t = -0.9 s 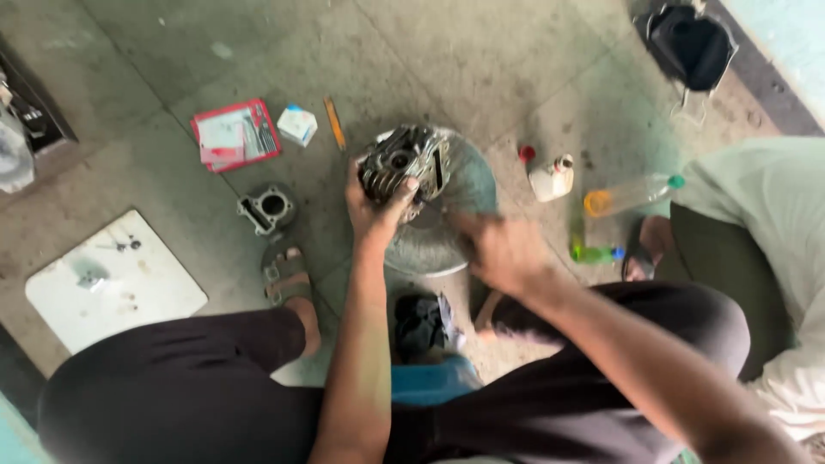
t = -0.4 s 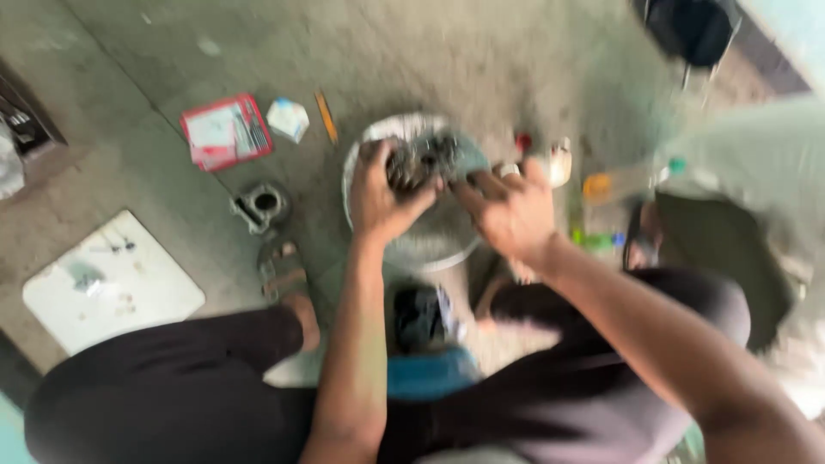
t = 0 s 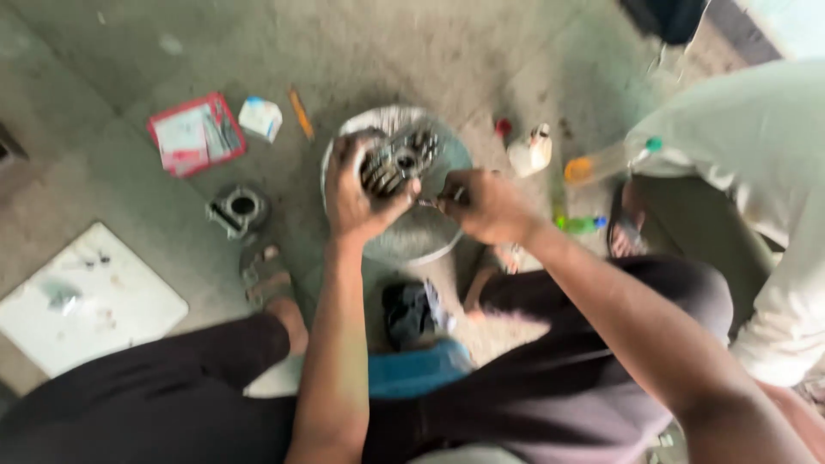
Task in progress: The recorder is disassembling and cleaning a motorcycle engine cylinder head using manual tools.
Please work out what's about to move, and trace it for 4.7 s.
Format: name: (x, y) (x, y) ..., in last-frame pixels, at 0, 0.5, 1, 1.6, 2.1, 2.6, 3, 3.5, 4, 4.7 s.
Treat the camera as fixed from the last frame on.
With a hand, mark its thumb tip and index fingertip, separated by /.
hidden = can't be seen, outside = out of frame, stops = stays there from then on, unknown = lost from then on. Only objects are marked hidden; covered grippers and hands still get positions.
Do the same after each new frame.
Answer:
motorcycle engine cylinder head: (397, 162) (345, 179) (352, 181) (382, 179) (381, 177) (376, 180) (380, 190) (375, 182) (375, 174) (381, 149)
thin metal screwdriver: (436, 202) (436, 189) (436, 179) (419, 224) (421, 214) (415, 223) (409, 232) (401, 228) (433, 175) (419, 202)
left hand: (420, 184)/(383, 143) (339, 175)/(315, 167) (336, 179)/(324, 172) (370, 178)/(345, 166) (373, 184)/(348, 169) (361, 189)/(332, 177) (347, 197)/(353, 172) (336, 191)/(351, 166) (367, 166)/(346, 156) (406, 166)/(365, 138)
right hand: (444, 201)/(449, 197) (447, 221)/(454, 209) (450, 184)/(454, 184) (428, 217)/(422, 210) (429, 220)/(427, 214) (431, 219)/(436, 214) (424, 244)/(437, 245) (418, 238)/(419, 239) (449, 178)/(455, 171) (434, 210)/(438, 207)

